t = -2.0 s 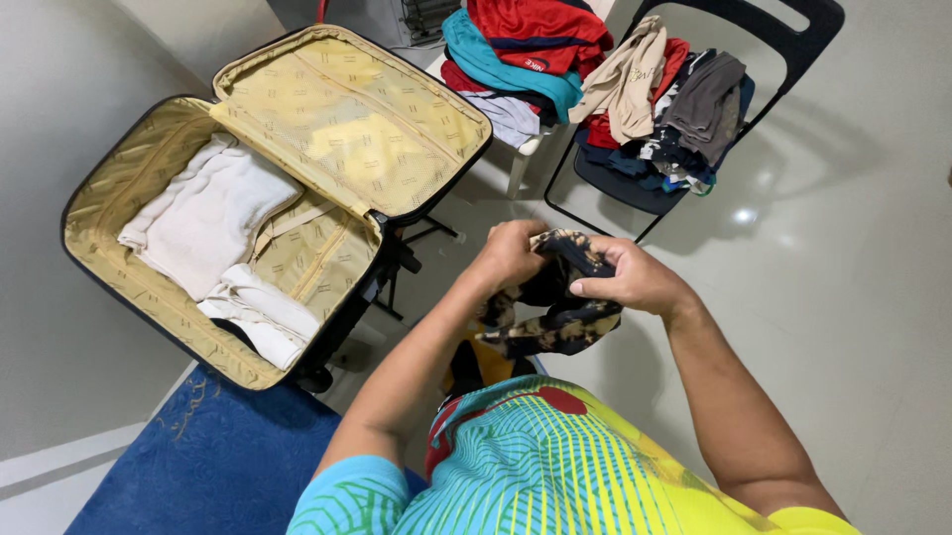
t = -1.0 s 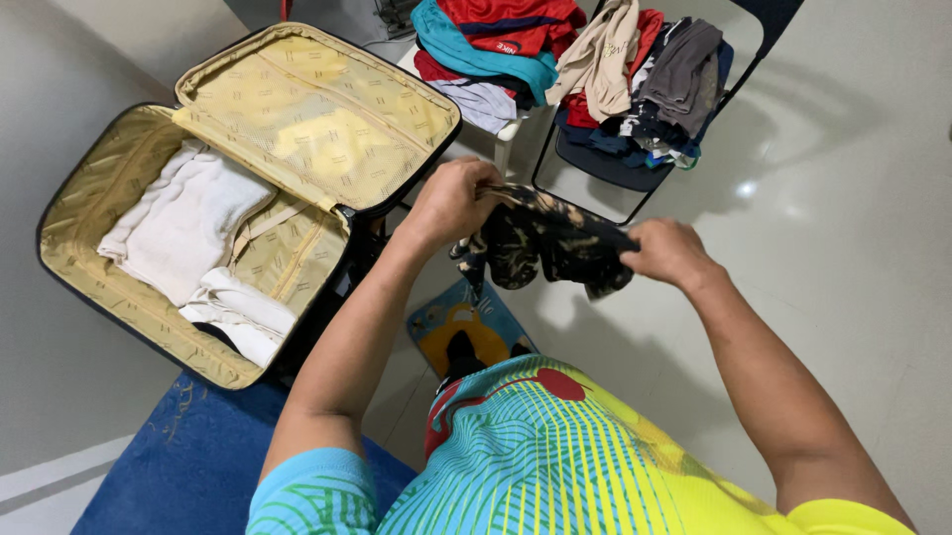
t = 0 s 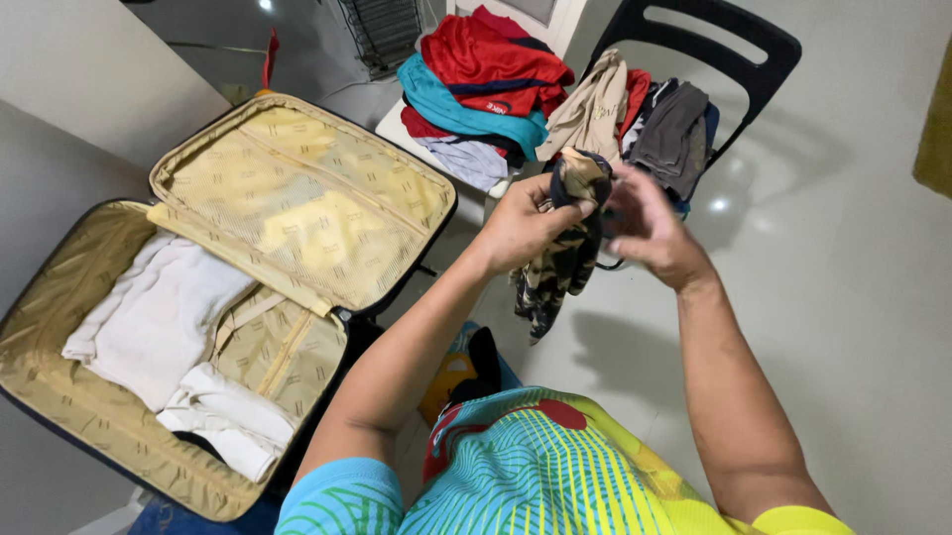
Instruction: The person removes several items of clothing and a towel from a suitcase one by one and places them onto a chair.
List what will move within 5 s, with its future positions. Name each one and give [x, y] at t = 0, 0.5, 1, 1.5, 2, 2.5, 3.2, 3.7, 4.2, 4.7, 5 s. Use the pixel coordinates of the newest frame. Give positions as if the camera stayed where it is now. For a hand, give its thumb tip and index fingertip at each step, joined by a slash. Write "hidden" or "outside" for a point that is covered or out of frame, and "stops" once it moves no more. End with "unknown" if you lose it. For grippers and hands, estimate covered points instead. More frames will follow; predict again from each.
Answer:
black and tan patterned garment: [565, 238] [551, 187] [631, 177] [646, 132] [666, 153] [658, 124] [620, 114] stops
white shorts: [235, 412] [235, 412] [235, 412] [235, 412] [235, 412] [235, 412] [235, 412] [235, 412] [235, 412] [235, 412] [189, 429]
left hand: [590, 208]/[601, 188] [437, 131]/[438, 126] [593, 169]/[563, 100] [676, 100]/[667, 74] [569, 138]/[555, 130] [560, 150]/[549, 145] [439, 218]/[434, 208] [285, 375]/[279, 363] [240, 456]/[227, 447] [223, 435]/[176, 447] [216, 423]/[151, 431]
right hand: [610, 249]/[614, 174] [621, 175]/[620, 147] [635, 141]/[644, 96] [658, 132]/[693, 76] [675, 119]/[681, 113] [683, 124]/[699, 117] [575, 194]/[572, 180] [474, 274]/[468, 256] [344, 331]/[338, 317] [264, 368]/[258, 361] [279, 353]/[273, 343]

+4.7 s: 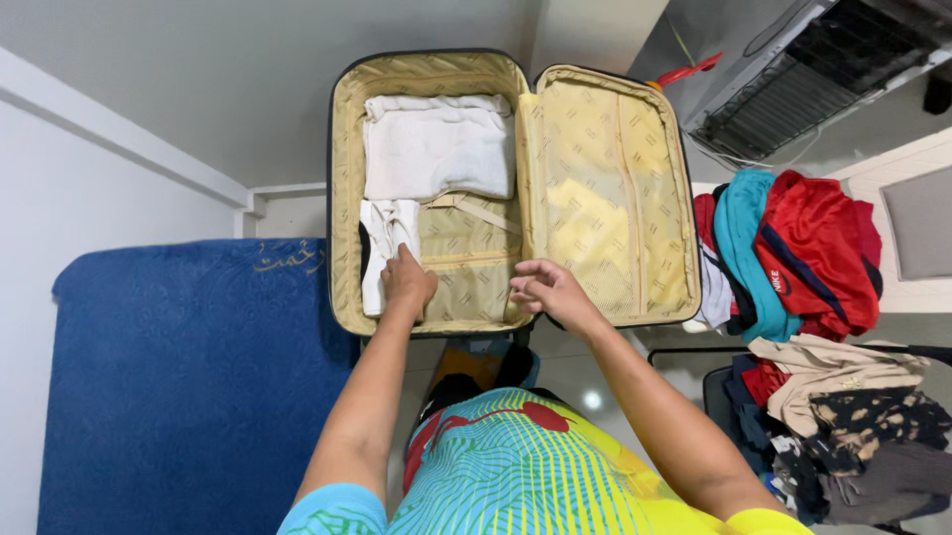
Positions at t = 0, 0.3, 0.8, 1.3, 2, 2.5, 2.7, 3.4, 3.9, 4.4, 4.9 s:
white shorts: [394, 242] [407, 238] [480, 259] [580, 345] [688, 486] [684, 522] [673, 504] [683, 517] [665, 511] outside [652, 513]
left hand: [431, 272]/[401, 242] [435, 260]/[405, 217] [474, 258]/[479, 242] [586, 354]/[608, 338] [667, 464]/[651, 406] outside outside outside [676, 461]/[701, 452] [704, 508]/[722, 496] outside/[693, 520]
right hand: [523, 283]/[517, 270] [537, 284]/[534, 270] [526, 291]/[534, 275] [600, 362]/[598, 336] outside/[767, 527] outside outside outside outside outside outside

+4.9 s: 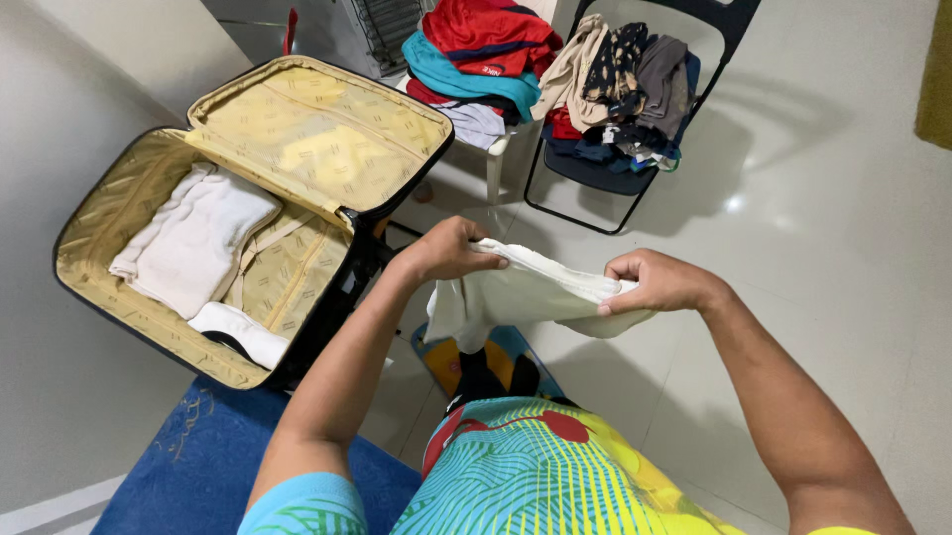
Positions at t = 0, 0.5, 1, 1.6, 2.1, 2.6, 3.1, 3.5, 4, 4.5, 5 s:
white shorts: [535, 288] [553, 277] [569, 220] [530, 166] [594, 244] [597, 214] [581, 158] [617, 180] [650, 120] [628, 93] [628, 93]
left hand: [500, 264]/[495, 254] [486, 244]/[477, 238] [588, 248]/[580, 200] [513, 113]/[518, 98] [476, 236]/[449, 223] [586, 207]/[571, 126] [599, 93]/[597, 84] [571, 103]/[567, 105] [551, 103]/[546, 103] [532, 118]/[526, 117] [457, 196]/[453, 194]
right hand: [604, 307]/[615, 301] [626, 268]/[635, 265] [579, 228]/[569, 212] [549, 227]/[555, 214] [612, 187]/[615, 159] [592, 155]/[590, 132] [573, 148]/[600, 77] [630, 118]/[635, 105] [671, 65]/[678, 61] [634, 117]/[634, 117] [563, 149]/[556, 146]

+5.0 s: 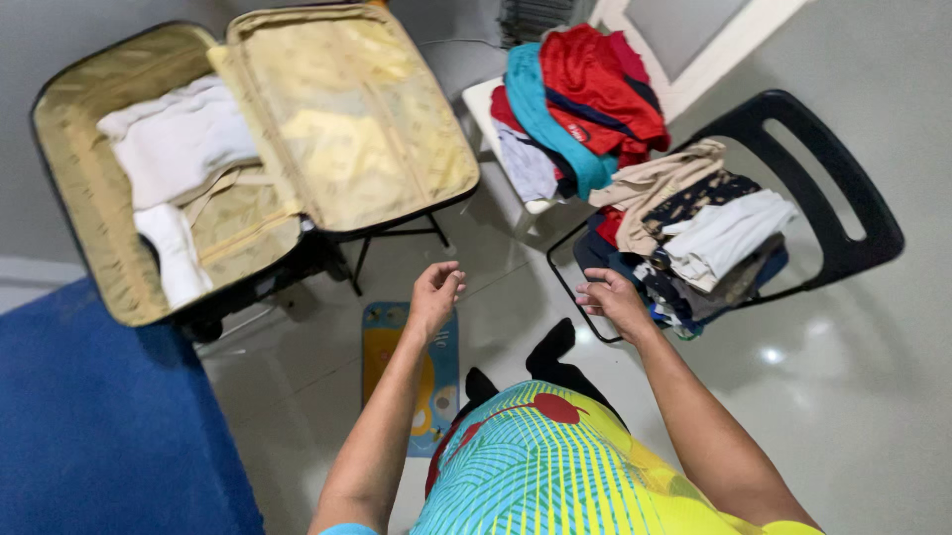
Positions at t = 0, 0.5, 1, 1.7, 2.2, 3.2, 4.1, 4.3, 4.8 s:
white tank top with black trim: [173, 256] [173, 256] [173, 256] [162, 274] [200, 265] [309, 312] [466, 314] [486, 330] [456, 310]
left hand: [456, 273]/[456, 265] [264, 354]/[264, 345] [125, 332]/[121, 325] [176, 304]/[140, 297] [136, 322]/[162, 290] [245, 333]/[249, 320] [441, 320]/[415, 262] [448, 326]/[456, 284] [392, 315]/[389, 315]
right hand: [587, 286]/[586, 274] [388, 306]/[386, 290] [199, 271]/[198, 258] [215, 258]/[211, 243] [141, 271]/[149, 274] [291, 300]/[282, 311] [454, 330]/[439, 292] [473, 355]/[448, 313] [517, 325]/[514, 317]

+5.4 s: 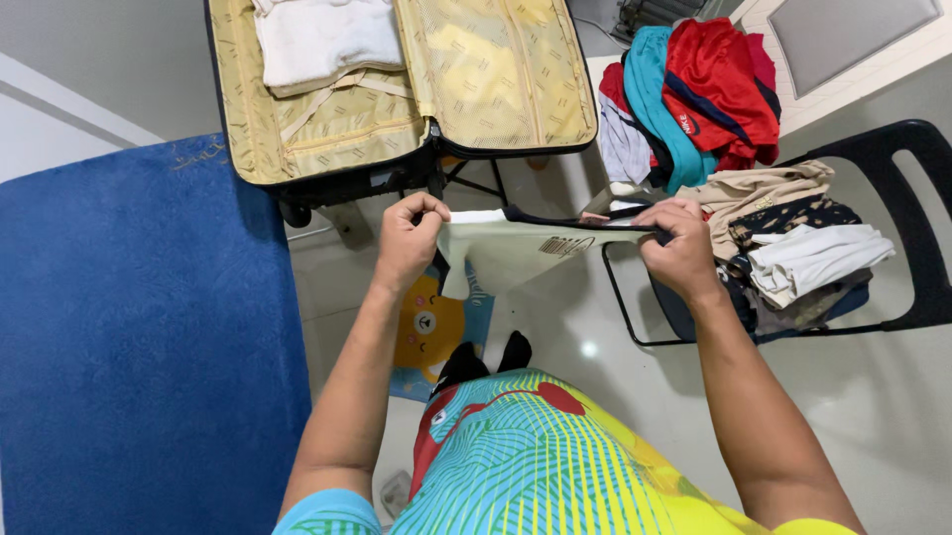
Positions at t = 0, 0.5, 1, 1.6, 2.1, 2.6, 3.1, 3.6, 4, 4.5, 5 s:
white tank top with black trim: [528, 245] [544, 256] [546, 275] [606, 252] [686, 237] [679, 221] [745, 281] [735, 277] [773, 248] [760, 193] [760, 193]
left hand: [436, 210]/[447, 216] [465, 253]/[473, 223] [475, 297]/[489, 291] [605, 292]/[605, 242] [788, 226]/[788, 217] [707, 118]/[711, 98] [825, 270]/[827, 214] [791, 207]/[788, 185] [721, 175]/[711, 170] [711, 155]/[711, 150] [562, 168]/[564, 165]
right hand: [648, 236]/[641, 227] [610, 240]/[629, 239] [623, 243]/[635, 243] [597, 285]/[601, 260] [631, 268]/[703, 225] [806, 278]/[826, 260] [870, 251]/[899, 224] [813, 237]/[824, 234] [837, 222]/[865, 227] [784, 242]/[788, 237] [690, 214]/[686, 207]

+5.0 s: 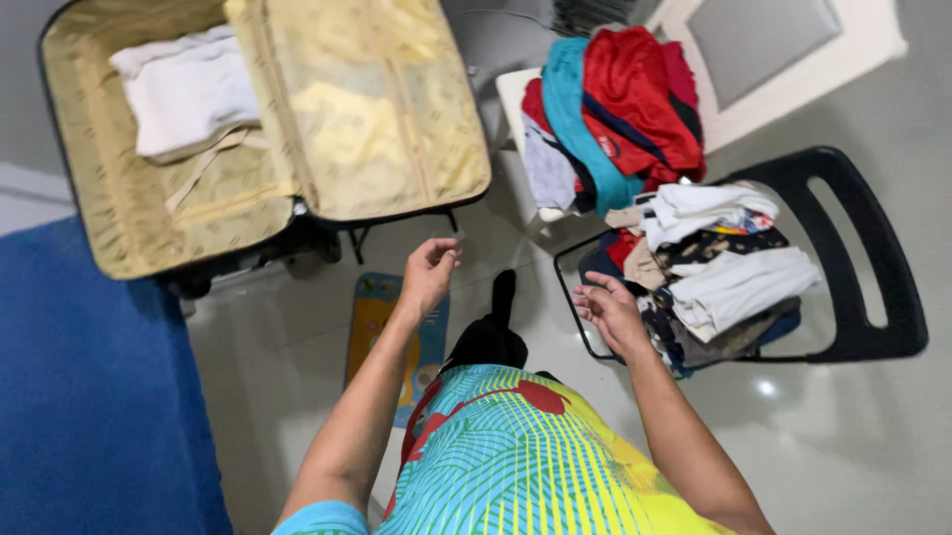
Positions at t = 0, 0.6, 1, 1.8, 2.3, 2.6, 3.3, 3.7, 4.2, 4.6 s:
white towel: [187, 92] [187, 92] [187, 92] [187, 92] [116, 129] [158, 215] [305, 262] [417, 352] [458, 378] [507, 395]
left hand: [452, 250]/[456, 244] [218, 308]/[220, 299] [130, 270]/[129, 259] [181, 233]/[175, 225] [146, 209]/[178, 219] [118, 212]/[160, 200] [318, 303]/[318, 276] [389, 341]/[404, 311] [478, 402]/[493, 370] [489, 362]/[505, 358]
right hand: [588, 290]/[588, 277] [377, 259]/[378, 242] [225, 238]/[225, 221] [206, 153]/[219, 103] [168, 151]/[171, 153] [186, 271]/[176, 251] [347, 368]/[373, 301] [477, 368]/[478, 347] [521, 418]/[548, 373] [569, 412]/[559, 397]

